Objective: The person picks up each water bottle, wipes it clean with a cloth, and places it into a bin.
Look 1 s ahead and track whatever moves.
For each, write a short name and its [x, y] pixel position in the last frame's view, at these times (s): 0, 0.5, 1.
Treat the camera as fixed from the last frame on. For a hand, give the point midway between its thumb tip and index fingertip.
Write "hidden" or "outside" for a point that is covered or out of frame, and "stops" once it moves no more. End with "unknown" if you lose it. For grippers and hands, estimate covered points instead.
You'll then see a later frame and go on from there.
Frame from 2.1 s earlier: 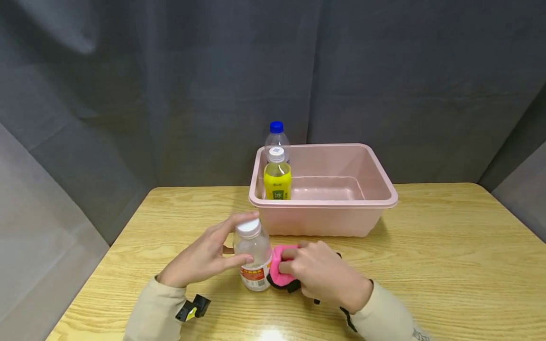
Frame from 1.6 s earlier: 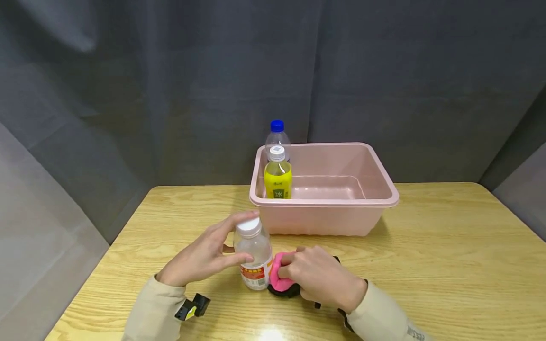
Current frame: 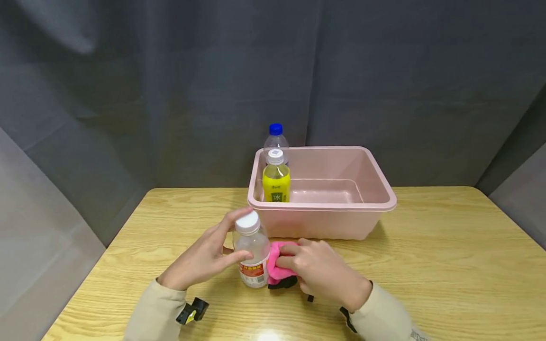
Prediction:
pink cloth with black trim: [283, 263] [282, 271] [285, 242]
right hand: [299, 266] [301, 273] [297, 246]

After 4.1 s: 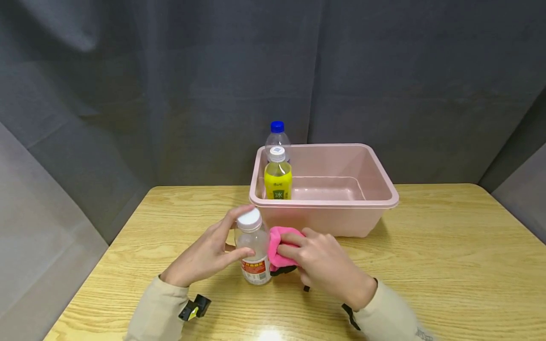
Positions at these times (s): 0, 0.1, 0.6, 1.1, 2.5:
pink cloth with black trim: [287, 249] [287, 257] [285, 267] [288, 249] [285, 271]
right hand: [299, 255] [300, 262] [303, 272] [299, 252] [304, 274]

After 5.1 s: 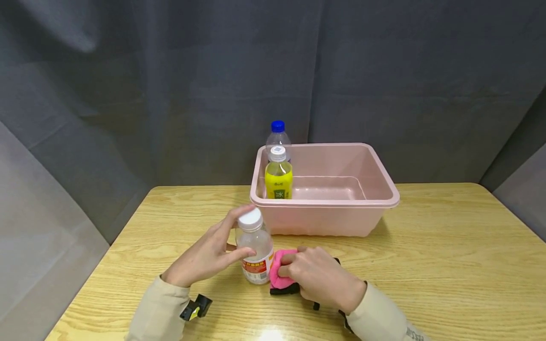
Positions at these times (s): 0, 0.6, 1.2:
pink cloth with black trim: [285, 271] [311, 257] [338, 267]
right hand: [303, 274] [323, 256] [338, 267]

